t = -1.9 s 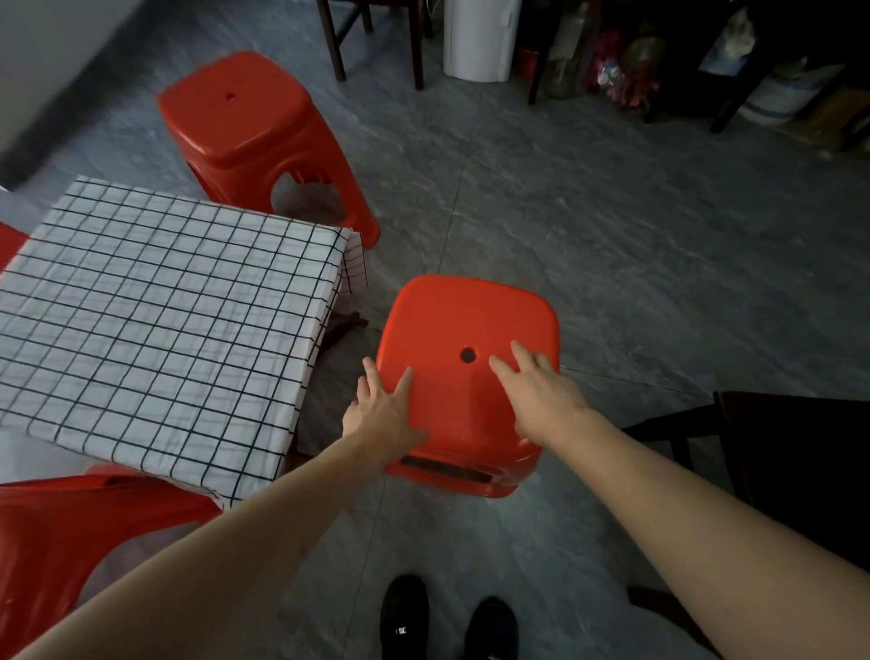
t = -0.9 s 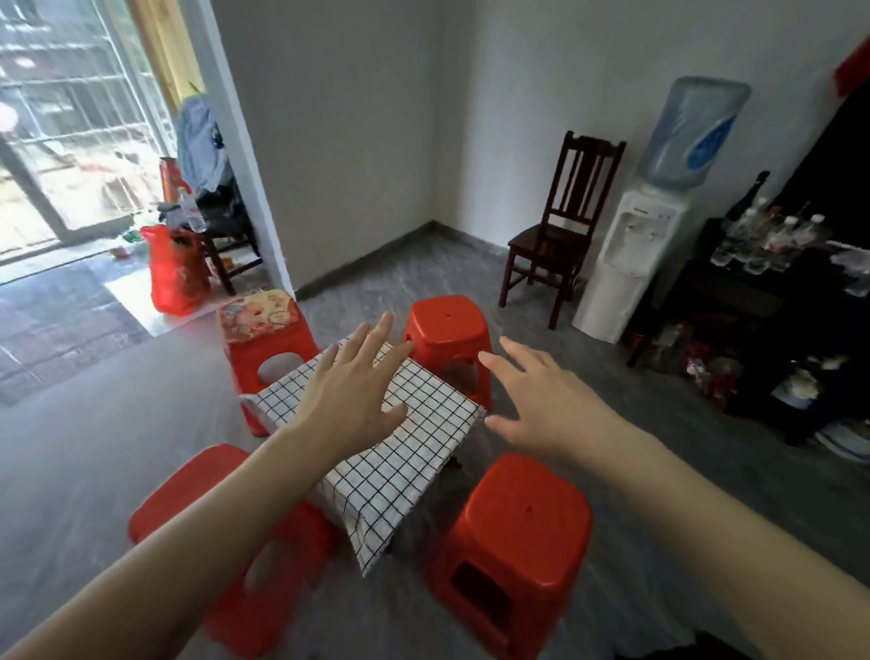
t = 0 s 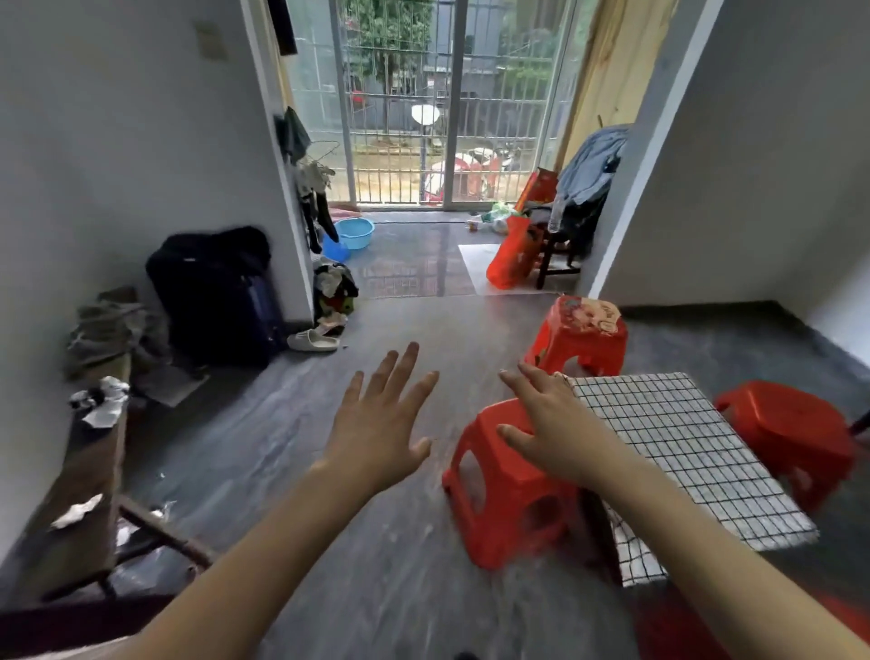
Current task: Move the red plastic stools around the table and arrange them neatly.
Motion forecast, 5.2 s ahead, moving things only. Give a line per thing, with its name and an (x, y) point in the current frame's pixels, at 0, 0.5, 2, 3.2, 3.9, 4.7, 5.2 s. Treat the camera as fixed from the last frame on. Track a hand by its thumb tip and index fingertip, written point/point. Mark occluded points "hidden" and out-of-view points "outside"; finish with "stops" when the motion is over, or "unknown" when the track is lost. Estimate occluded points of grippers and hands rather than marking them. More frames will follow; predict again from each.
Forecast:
plain red plastic stool: (514, 483) (514, 483) (514, 483) (520, 463) (519, 471) (516, 460) (510, 455)
left hand: (433, 435)/(436, 363) (367, 362)/(367, 309) (475, 330)/(503, 316) (476, 436)/(512, 419) (476, 441)/(514, 434) (473, 438)/(509, 431) (474, 425)/(505, 433)
right hand: (497, 427)/(501, 367) (420, 344)/(424, 303) (505, 335)/(546, 322) (488, 462)/(531, 446) (483, 470)/(528, 465) (481, 469)/(525, 461) (485, 474)/(524, 470)

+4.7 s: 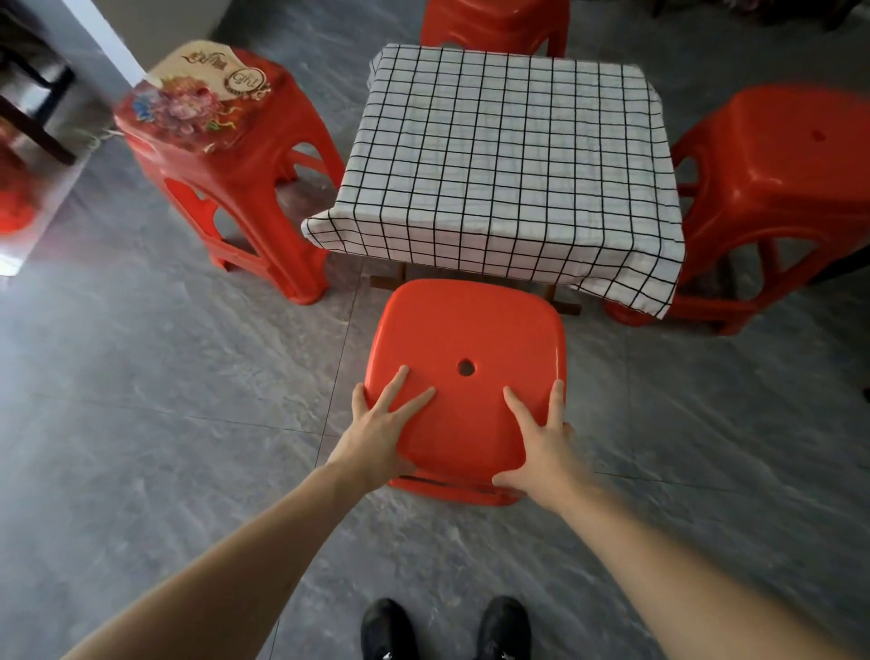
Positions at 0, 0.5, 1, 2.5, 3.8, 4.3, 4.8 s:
plain red plastic stool: (466, 388) (470, 401) (372, 314) stops
left hand: (416, 471)/(429, 387) (394, 464)/(436, 400) (381, 421)/(399, 322) unknown
right hand: (491, 481)/(506, 385) (510, 482)/(524, 396) (508, 407)/(521, 263) unknown

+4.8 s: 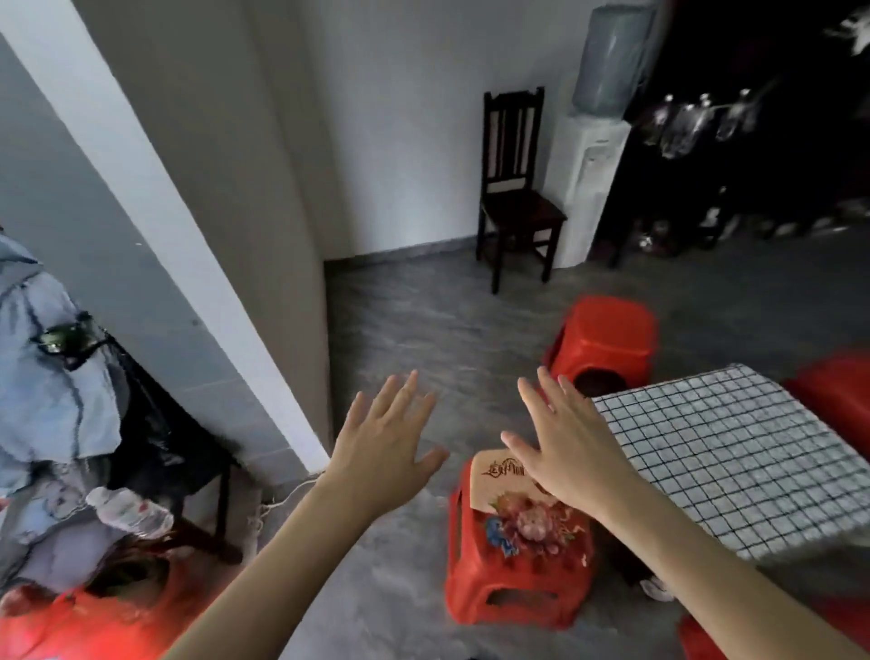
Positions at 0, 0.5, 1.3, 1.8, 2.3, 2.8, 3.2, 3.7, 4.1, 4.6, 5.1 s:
red stool with floral seat: (523, 538) (523, 538) (523, 538) (528, 530) (536, 514) (537, 515) (537, 515) (545, 449) stops
left hand: (448, 444)/(435, 384) (509, 414)/(531, 380) (472, 460)/(504, 448) (511, 488)/(531, 467) (518, 484)/(531, 455) (515, 489)/(531, 459) (510, 485)/(534, 460) (517, 450)/(548, 430) (529, 369)/(563, 342) (473, 245)/(494, 207) (462, 208)/(478, 169)
right hand: (503, 428)/(525, 372) (564, 423)/(607, 393) (499, 491)/(547, 484) (466, 524)/(531, 533) (492, 536)/(549, 522) (497, 546)/(552, 530) (498, 551)/(553, 535) (539, 491)/(577, 469) (563, 380)/(600, 348) (507, 260)/(535, 221) (494, 212)/(517, 175)

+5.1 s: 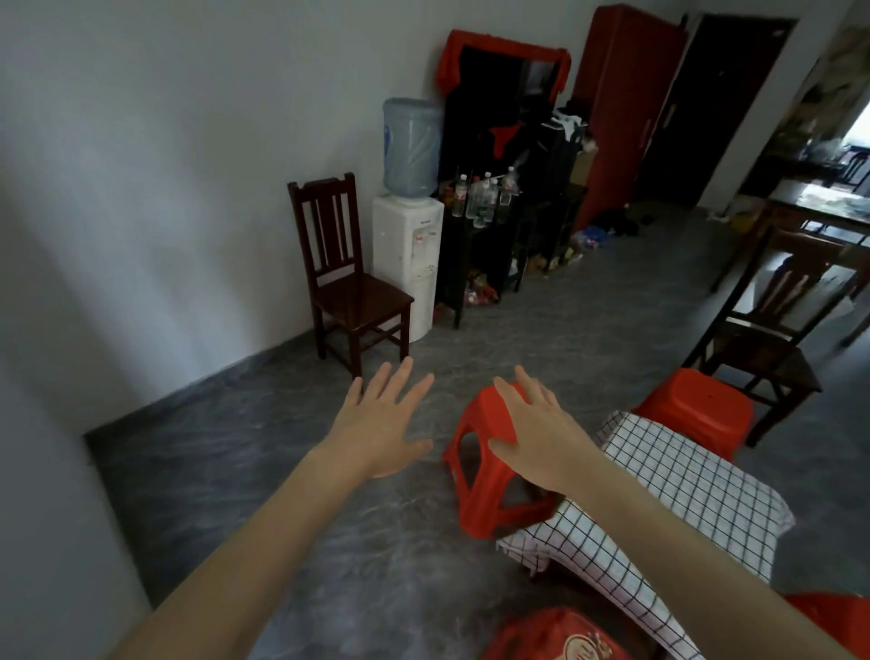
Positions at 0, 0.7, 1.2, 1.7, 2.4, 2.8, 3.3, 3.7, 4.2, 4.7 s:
plain red plastic stool: (496, 463) (496, 463) (496, 463) (496, 463) (496, 463) (496, 463) (496, 463) (496, 463) (496, 463) (508, 448)
left hand: (431, 438)/(430, 368) (419, 330)/(424, 290) (426, 274)/(431, 245) (444, 253)/(461, 235) (520, 285)/(551, 279) (547, 297)/(578, 298) (533, 298)/(560, 306) (519, 334)/(546, 343) (483, 395)/(513, 402) (495, 402)/(517, 406)
right hand: (489, 438)/(497, 370) (441, 344)/(458, 302) (452, 283)/(464, 255) (470, 269)/(494, 252) (540, 303)/(576, 304) (557, 313)/(594, 318) (526, 317)/(559, 325) (506, 353)/(537, 360) (496, 405)/(522, 416) (504, 420)/(524, 440)

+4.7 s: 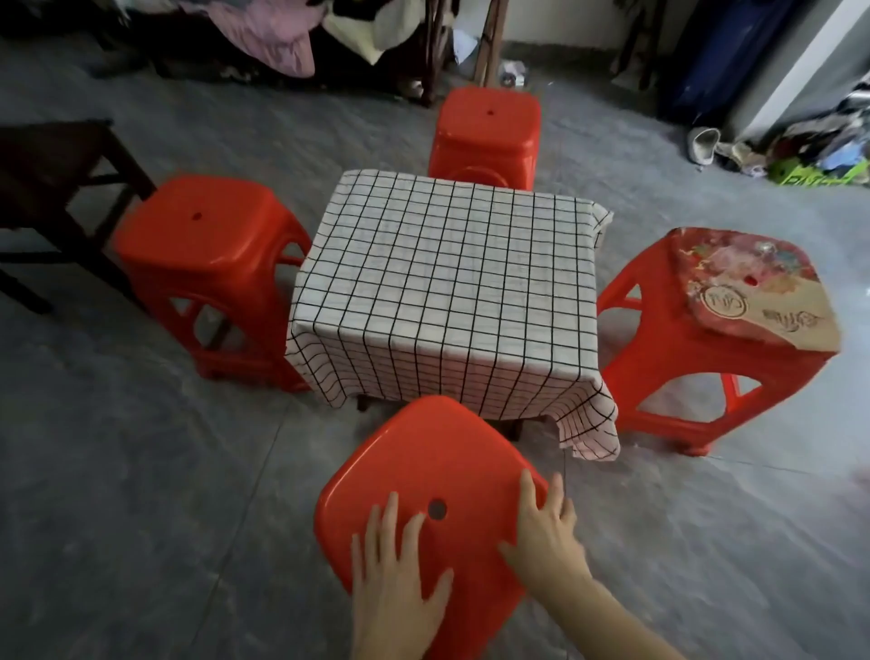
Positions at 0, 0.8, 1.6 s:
plain red plastic stool: (432, 520) (425, 496) (419, 516)
left hand: (455, 598)/(424, 532) (378, 518)/(337, 448) (365, 557)/(323, 480)
right hand: (498, 541)/(523, 468) (471, 512)/(486, 453) (461, 581)/(469, 483)

